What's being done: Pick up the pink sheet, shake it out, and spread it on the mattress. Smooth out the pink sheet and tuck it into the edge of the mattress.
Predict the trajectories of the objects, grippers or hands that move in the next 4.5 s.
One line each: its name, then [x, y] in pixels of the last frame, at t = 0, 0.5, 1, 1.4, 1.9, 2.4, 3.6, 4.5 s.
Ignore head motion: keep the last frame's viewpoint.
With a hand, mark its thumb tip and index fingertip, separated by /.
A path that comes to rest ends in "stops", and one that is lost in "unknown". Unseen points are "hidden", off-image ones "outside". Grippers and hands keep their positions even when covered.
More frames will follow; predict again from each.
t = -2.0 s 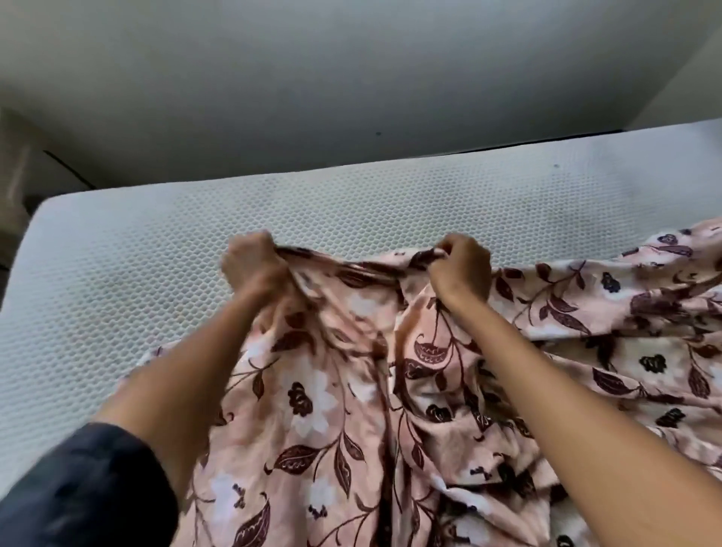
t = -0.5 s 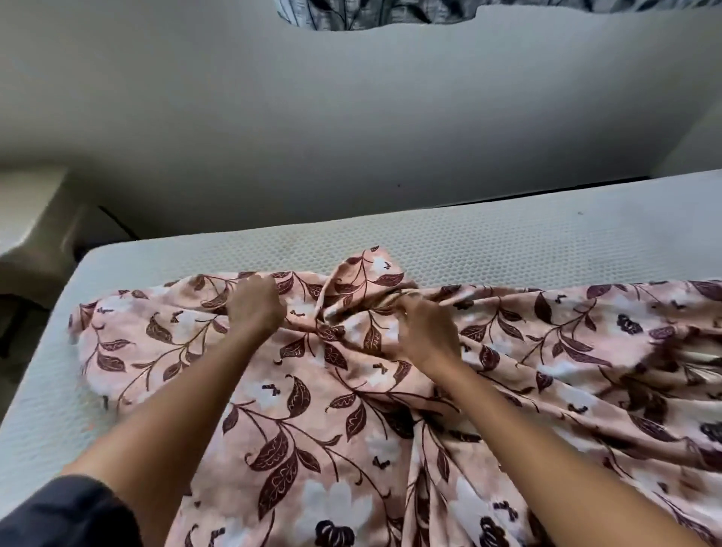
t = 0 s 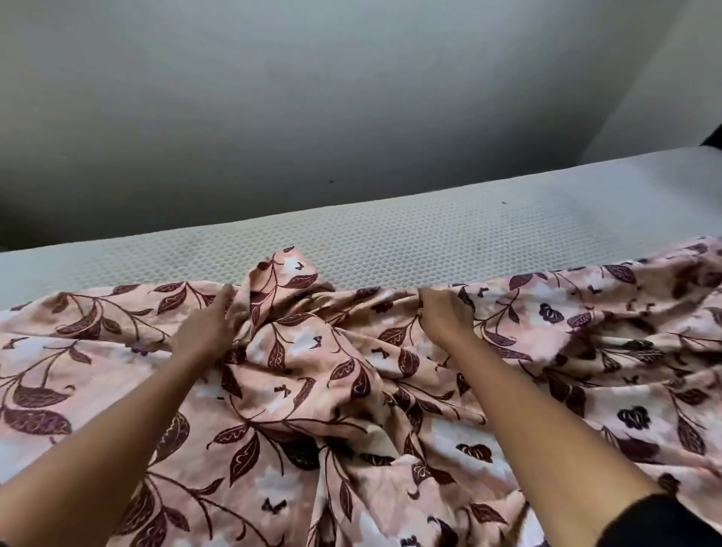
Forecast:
pink floral sheet: [372, 412] [366, 363] [356, 391] [437, 436] outside outside hidden outside
left hand: [240, 312]/[228, 290] [127, 268]/[125, 271] [286, 342]/[258, 300] [256, 372]/[234, 339] outside/[14, 524] outside unknown
right hand: [434, 295]/[424, 294] [589, 155]/[596, 155] [363, 368]/[373, 342] [556, 283]/[547, 272] outside unknown

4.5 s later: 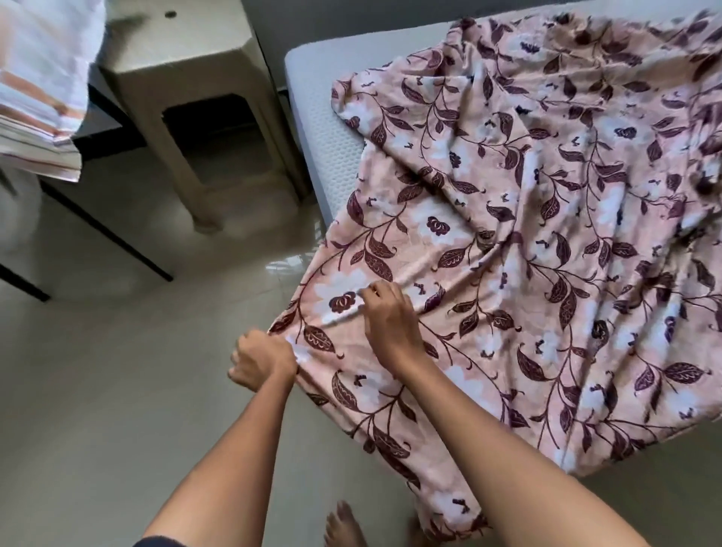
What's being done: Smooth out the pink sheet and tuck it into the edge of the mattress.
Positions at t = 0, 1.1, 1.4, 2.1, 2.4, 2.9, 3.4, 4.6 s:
pink floral sheet: [547, 248] [522, 131] [489, 120] [458, 99] [461, 90] [482, 83] [492, 46] [454, 38]
left hand: [268, 339]/[261, 340] [361, 168]/[354, 172] [340, 97]/[346, 132] [267, 97]/[260, 93] [285, 77]/[309, 53] [357, 80]/[358, 69] [339, 16]/[346, 21] [306, 31]/[299, 39]
right hand: [373, 314]/[365, 300] [379, 153]/[386, 158] [307, 149]/[300, 143] [311, 159]/[312, 141] [295, 163]/[292, 146] [394, 63]/[385, 50] [361, 75]/[373, 73] [351, 19]/[358, 17]

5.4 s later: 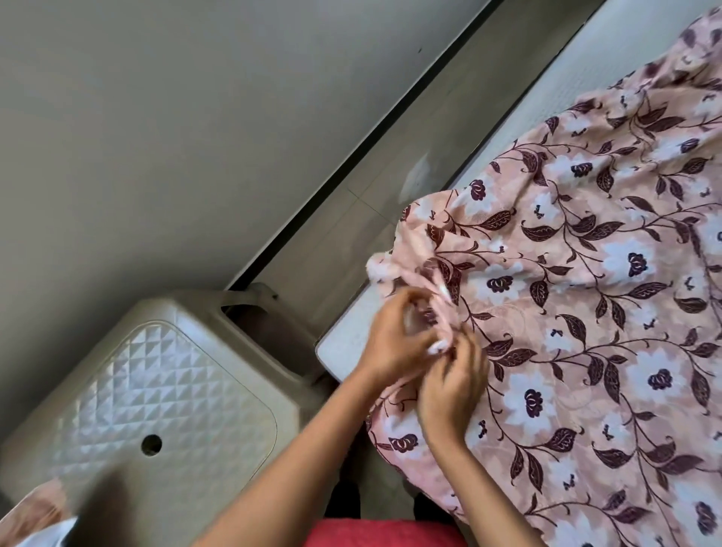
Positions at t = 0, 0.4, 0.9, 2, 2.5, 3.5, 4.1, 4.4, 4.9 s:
pink floral sheet: [581, 305] [630, 315] [628, 321] [524, 314] [559, 332] [622, 316] [635, 321] [649, 327] [639, 354]
left hand: [437, 324]/[428, 297] [425, 305]/[453, 285] [403, 342]/[414, 328] [260, 316]/[260, 303] [350, 345]/[333, 324] [422, 225]/[418, 218] [447, 245]/[427, 226] [416, 218]/[410, 204] [481, 414]/[466, 363]
right hand: [444, 349]/[447, 328] [443, 381]/[450, 371] [435, 372]/[439, 364] [373, 433]/[379, 414] [361, 483]/[368, 467] [436, 328]/[436, 322] [481, 322]/[488, 302] [496, 327]/[499, 321] [582, 542]/[606, 544]

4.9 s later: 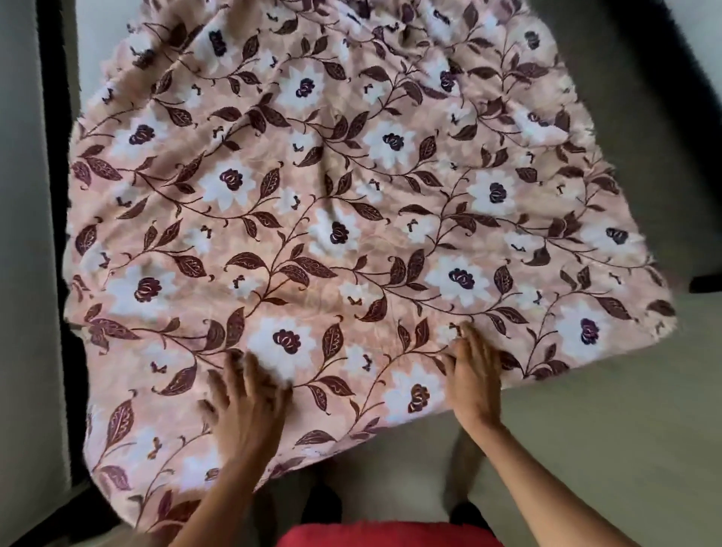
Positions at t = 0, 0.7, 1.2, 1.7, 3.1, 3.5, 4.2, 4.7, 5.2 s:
pink floral sheet: [338, 214] [456, 202] [487, 144] [480, 114] outside outside outside outside outside
left hand: [283, 379]/[244, 354] [567, 338]/[535, 305] [587, 272]/[549, 253] [614, 134]/[579, 120] outside outside outside outside outside
right hand: [441, 366]/[452, 351] [666, 316]/[671, 314] [689, 275]/[677, 277] [592, 140]/[591, 143] outside outside outside outside outside

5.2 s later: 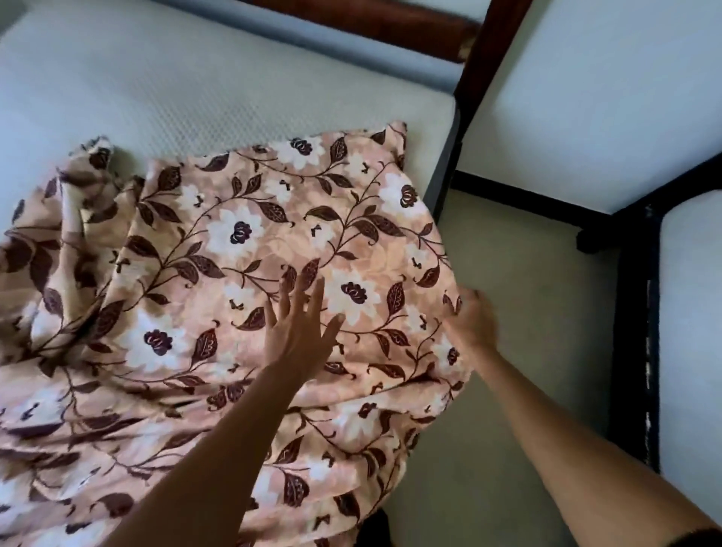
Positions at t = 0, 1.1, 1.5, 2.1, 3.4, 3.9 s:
pink floral sheet: [214, 338] [294, 253] [323, 231] [344, 176] [202, 195] [173, 120]
left hand: [341, 309]/[318, 271] [350, 180]/[332, 151] [356, 158]/[337, 131] [301, 12]/[298, 1] [12, 58]/[3, 58] [100, 2]/outside
right hand: [445, 308]/[458, 296] [442, 152]/[437, 150] [490, 105]/[495, 93] [383, 21]/[376, 21] [207, 81]/[207, 86] [192, 12]/outside

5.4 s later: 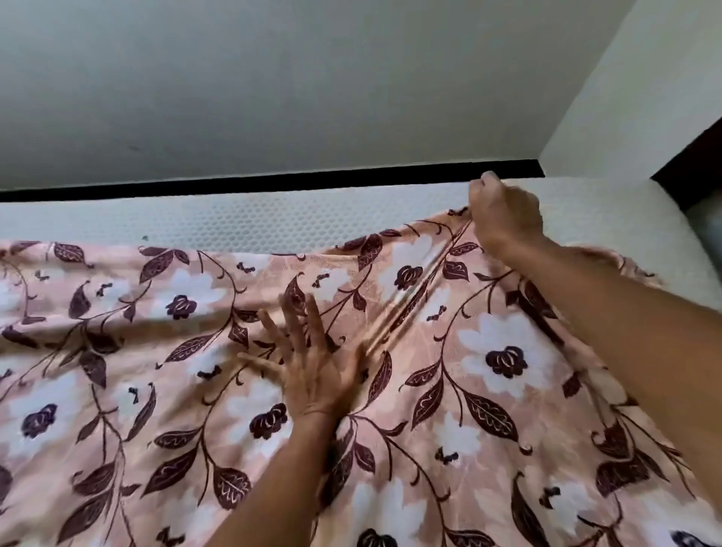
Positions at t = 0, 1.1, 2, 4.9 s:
pink floral sheet: [350, 389] [462, 385] [476, 359] [495, 266]
left hand: [366, 333]/[307, 289] [406, 265]/[360, 218] [498, 210]/[473, 209] [667, 197]/[659, 141]
right hand: [496, 196]/[486, 190] [715, 123]/outside [583, 275]/[627, 238] [556, 271]/[583, 244]

